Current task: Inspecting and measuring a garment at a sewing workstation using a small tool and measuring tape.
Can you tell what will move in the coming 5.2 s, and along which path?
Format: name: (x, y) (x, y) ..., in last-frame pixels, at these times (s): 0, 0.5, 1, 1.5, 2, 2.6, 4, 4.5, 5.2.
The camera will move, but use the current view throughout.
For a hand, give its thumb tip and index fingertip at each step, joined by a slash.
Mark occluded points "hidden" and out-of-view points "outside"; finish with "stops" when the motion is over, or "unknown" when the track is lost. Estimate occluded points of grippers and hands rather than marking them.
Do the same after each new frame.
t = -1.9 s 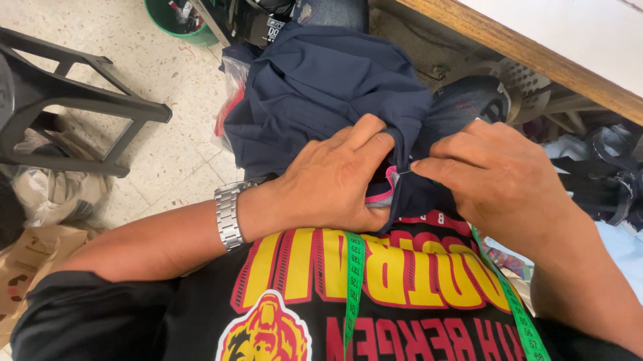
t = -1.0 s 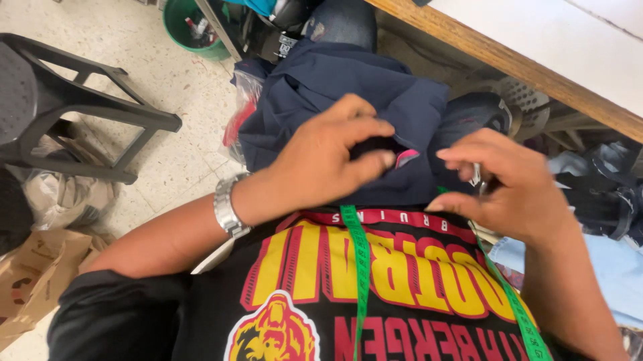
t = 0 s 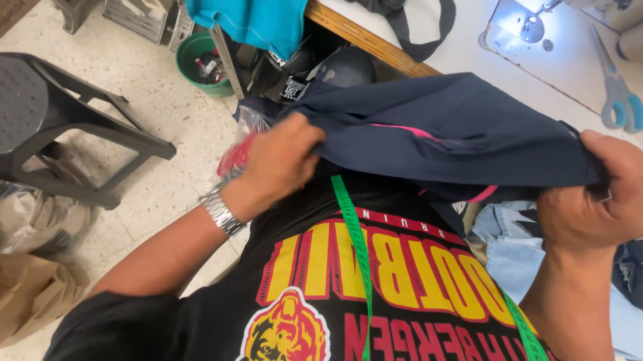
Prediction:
navy garment with pink trim: (432, 135) (342, 136) (358, 131) (365, 126) stops
small metal blade tool: (430, 175) (447, 192) (459, 188) (475, 184) (415, 173) (499, 186) (431, 174) (449, 166) (454, 170)
left hand: (306, 152)/(314, 134) (252, 160)/(254, 132) (349, 150)/(348, 140) (385, 135)/(388, 112) (393, 148)/(403, 132) (384, 145)/(389, 123) (390, 160)/(400, 139) (391, 163)/(403, 137) (390, 167)/(400, 139)
right hand: (583, 146)/(590, 137) (459, 191)/(446, 173) (466, 180)/(458, 173) (449, 165)/(453, 160) (417, 151)/(414, 149) (465, 172)/(458, 171) (419, 156)/(412, 152) (415, 158)/(418, 146) (418, 163)/(422, 146)

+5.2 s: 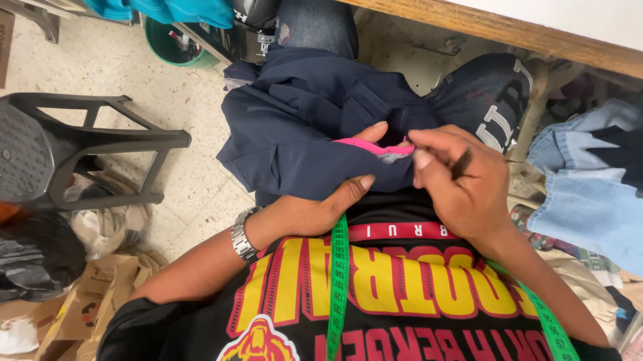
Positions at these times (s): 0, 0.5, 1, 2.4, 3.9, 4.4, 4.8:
navy garment with pink trim: (321, 124) (329, 125) (331, 125) (368, 118) (346, 120) (352, 119) (343, 119)
small metal blade tool: (461, 163) (473, 170) (490, 158) (467, 138) (455, 166) hidden hidden
left hand: (368, 176)/(379, 130) (370, 176)/(375, 121) (371, 176)/(376, 119) (331, 158)/(382, 104) (342, 166)/(356, 150) (354, 151)/(366, 138) (353, 153)/(370, 150)
right hand: (409, 157)/(410, 135) (439, 149)/(430, 136) (455, 146)/(444, 149) (442, 151)/(433, 142) (424, 154)/(416, 140) (473, 126)/(483, 119) (542, 106)/(514, 132)

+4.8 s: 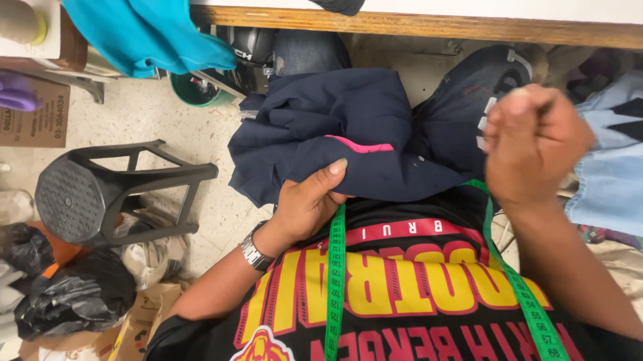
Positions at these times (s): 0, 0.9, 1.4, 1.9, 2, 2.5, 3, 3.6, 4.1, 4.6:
navy garment with pink trim: (327, 135) (308, 145) (307, 138) (288, 144) (286, 144) (285, 145) (287, 148) (286, 150) (281, 153) (277, 154)
small metal blade tool: hidden hidden (432, 160) (403, 161) (403, 160) (396, 157) (403, 159) (404, 161) (383, 193) (394, 192)
left hand: (340, 165)/(356, 160) (368, 194)/(375, 157) (310, 164)/(315, 122) (343, 181)/(346, 138) (342, 181)/(346, 145) (350, 184)/(360, 161) (350, 188)/(362, 171) (349, 190)/(363, 163) (343, 197)/(357, 166) (334, 187)/(322, 126)
right hand: (503, 97)/(485, 124) (378, 168)/(375, 140) (403, 160)/(406, 148) (360, 159)/(367, 149) (370, 154)/(368, 147) (365, 161)/(362, 133) (364, 161)/(359, 137) (366, 163)/(358, 143) (354, 173)/(352, 160) (373, 171)/(376, 133)

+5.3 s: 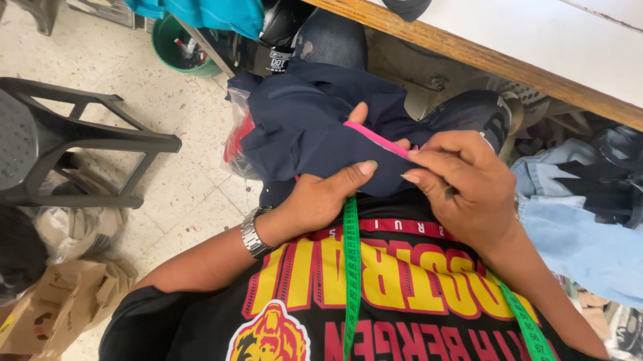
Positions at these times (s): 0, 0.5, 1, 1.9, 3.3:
navy garment with pink trim: (332, 128) (324, 132) (326, 132) (353, 126) (384, 120)
small metal blade tool: (450, 191) (445, 172) (445, 179) hidden hidden
left hand: (370, 163)/(360, 108) (379, 176)/(373, 117) (378, 178)/(371, 118) (364, 153)/(344, 97) (388, 194)/(377, 188)
right hand: (411, 170)/(414, 152) (415, 154)/(414, 161) (405, 164)/(401, 161) (440, 139)/(439, 120) (446, 183)/(439, 168)

